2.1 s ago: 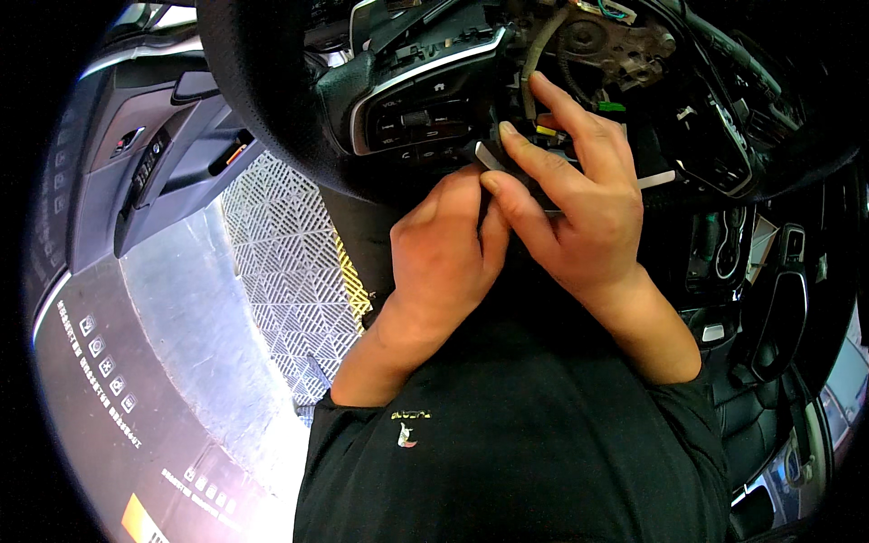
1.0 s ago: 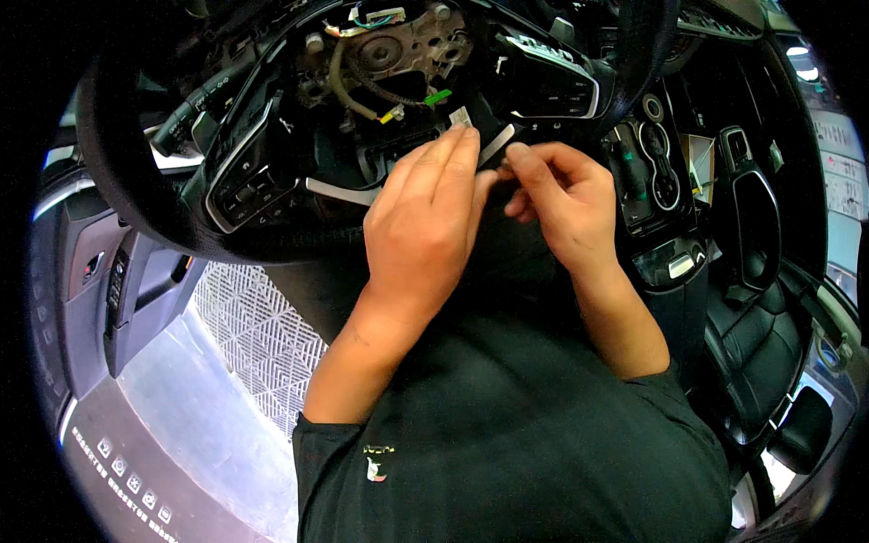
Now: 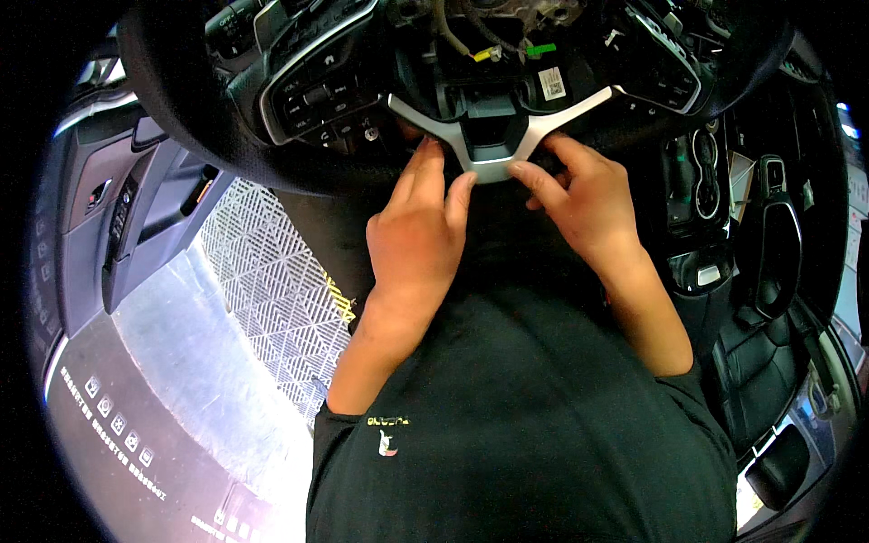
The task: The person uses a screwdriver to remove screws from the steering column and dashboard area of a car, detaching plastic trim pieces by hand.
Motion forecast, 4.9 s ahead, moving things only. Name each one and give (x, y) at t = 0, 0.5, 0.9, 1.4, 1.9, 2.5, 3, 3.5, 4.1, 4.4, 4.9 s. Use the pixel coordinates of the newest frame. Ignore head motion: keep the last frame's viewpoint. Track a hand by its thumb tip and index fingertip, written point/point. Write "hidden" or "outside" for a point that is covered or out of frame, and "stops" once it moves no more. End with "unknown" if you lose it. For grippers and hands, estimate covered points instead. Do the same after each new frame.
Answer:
green and black screwdriver: (683, 153) (683, 153) (683, 153) (694, 158) (724, 152) (775, 189) (590, 246) (609, 265) (632, 255) (657, 250) (634, 205)
small metal screw: hidden hidden hidden hidden hidden hidden (504, 151) (513, 163) (537, 155) (576, 91) (572, 54)
left hand: (465, 178)/(436, 143) (482, 223)/(486, 199) (536, 213)/(538, 204) (643, 204)/(656, 195) (655, 140)/(652, 138) (654, 227)/(653, 226) (483, 184)/(505, 165) (485, 155)/(503, 144) (517, 139)/(543, 137) (560, 71)/(590, 80) (592, 109)/(596, 124)
right hand: (517, 166)/(537, 158) (578, 188)/(584, 164) (694, 202)/(696, 195) (690, 177)/(689, 167) (724, 174)/(716, 162) (763, 225)/(758, 195) (617, 285)/(604, 254) (632, 312)/(641, 273) (671, 307)/(668, 257) (640, 343)/(690, 303) (611, 291)/(656, 266)

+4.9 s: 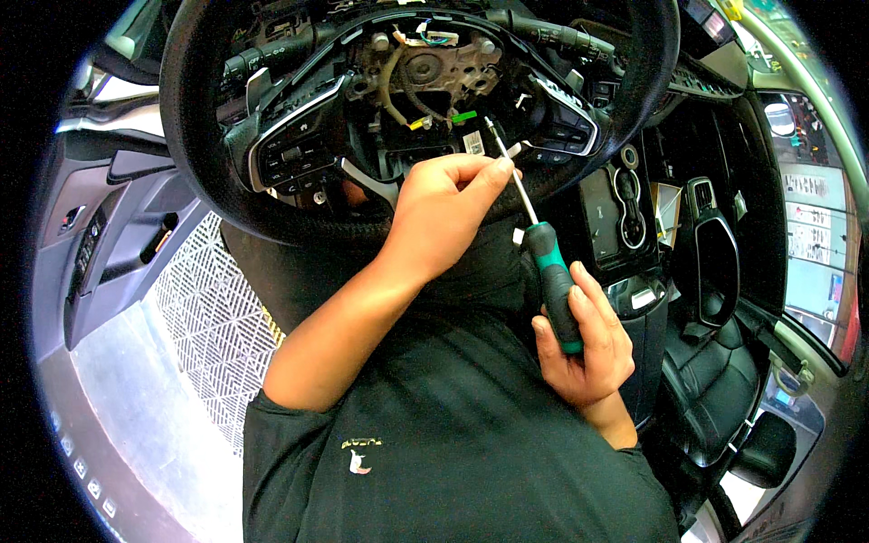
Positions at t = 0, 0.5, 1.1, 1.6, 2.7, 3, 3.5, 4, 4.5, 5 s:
green and black screwdriver: (538, 235) (524, 207) (540, 218) (546, 219) (533, 203) (536, 202) (532, 203) (534, 213) (532, 211) (528, 237)
left hand: (505, 164)/(511, 177) (509, 159)/(519, 176) (535, 174)/(555, 192) (555, 208)/(564, 241) (485, 248)/(512, 249) (462, 267)/(483, 278) (454, 289)/(477, 289) (453, 292)/(469, 302) (395, 278)/(413, 271) (360, 278)/(370, 265)
right hand: (536, 316)/(570, 286) (528, 287)/(557, 253) (550, 293)/(573, 243) (569, 282)/(583, 245) (548, 266)/(574, 242) (581, 248)/(551, 252) (588, 243)/(532, 258) (560, 256)/(536, 250) (525, 265)/(560, 213) (523, 294)/(538, 256)

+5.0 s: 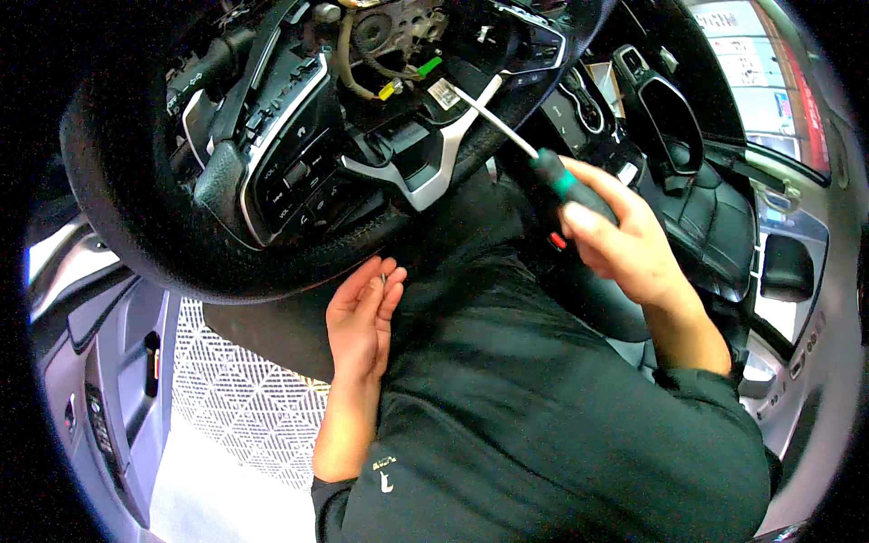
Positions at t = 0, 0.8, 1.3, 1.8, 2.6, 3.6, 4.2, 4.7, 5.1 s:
green and black screwdriver: (543, 162) (530, 263) (545, 227) (539, 208) (444, 199) (442, 224) (449, 193) (453, 193) (470, 185)
small metal screw: (383, 278) (402, 253) (400, 177) (374, 127) (335, 106) hidden hidden hidden hidden
left hand: (376, 280)/(376, 262) (384, 268)/(369, 247) (396, 193)/(384, 164) (380, 148)/(394, 120) (370, 168)/(386, 137) (409, 186)/(458, 156) (468, 209)/(486, 155) (479, 197)/(485, 156) (468, 188)/(476, 137)
right hand: (567, 217)/(551, 176) (567, 291)/(538, 236) (605, 266)/(570, 210) (584, 278)/(601, 226) (513, 275)/(512, 241) (501, 342)/(520, 276) (520, 325)/(549, 256) (524, 308)/(540, 243) (582, 224)/(517, 221)

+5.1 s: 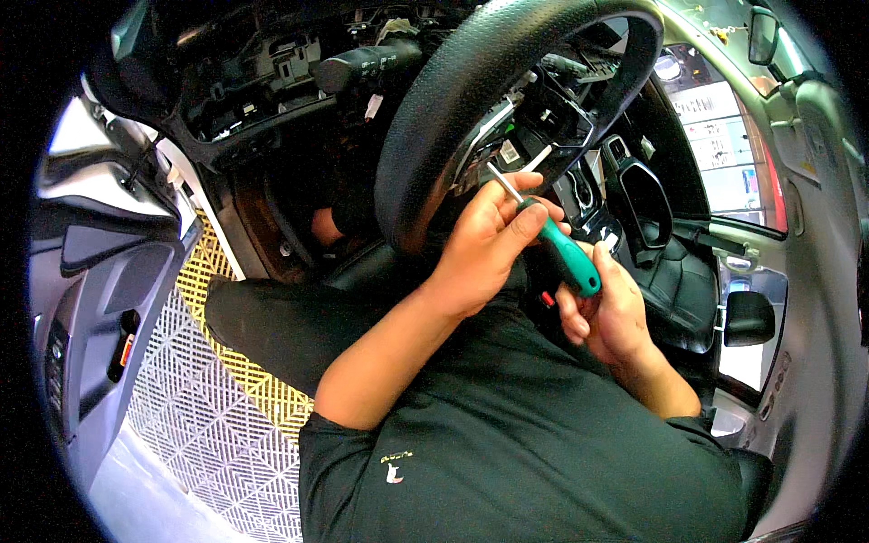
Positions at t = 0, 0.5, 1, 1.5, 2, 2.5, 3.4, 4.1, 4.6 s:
green and black screwdriver: (532, 213) (538, 207) (539, 213) (533, 209) (541, 211) (532, 218) (657, 194) (547, 182) (538, 186)
left hand: (542, 209)/(540, 181) (544, 203)/(549, 178) (547, 204)/(545, 180) (535, 197)/(547, 182) (532, 209)/(544, 195) (529, 217)/(532, 204) (739, 324)/(741, 315) (547, 266)/(548, 250) (518, 270)/(513, 253)
right hand: (605, 243)/(555, 247) (600, 241)/(563, 264) (550, 269)/(570, 226) (554, 270)/(559, 230) (593, 233)/(554, 260) (584, 241)/(542, 279) (635, 201)/(631, 195) (557, 192)/(563, 192) (628, 198)/(629, 200)

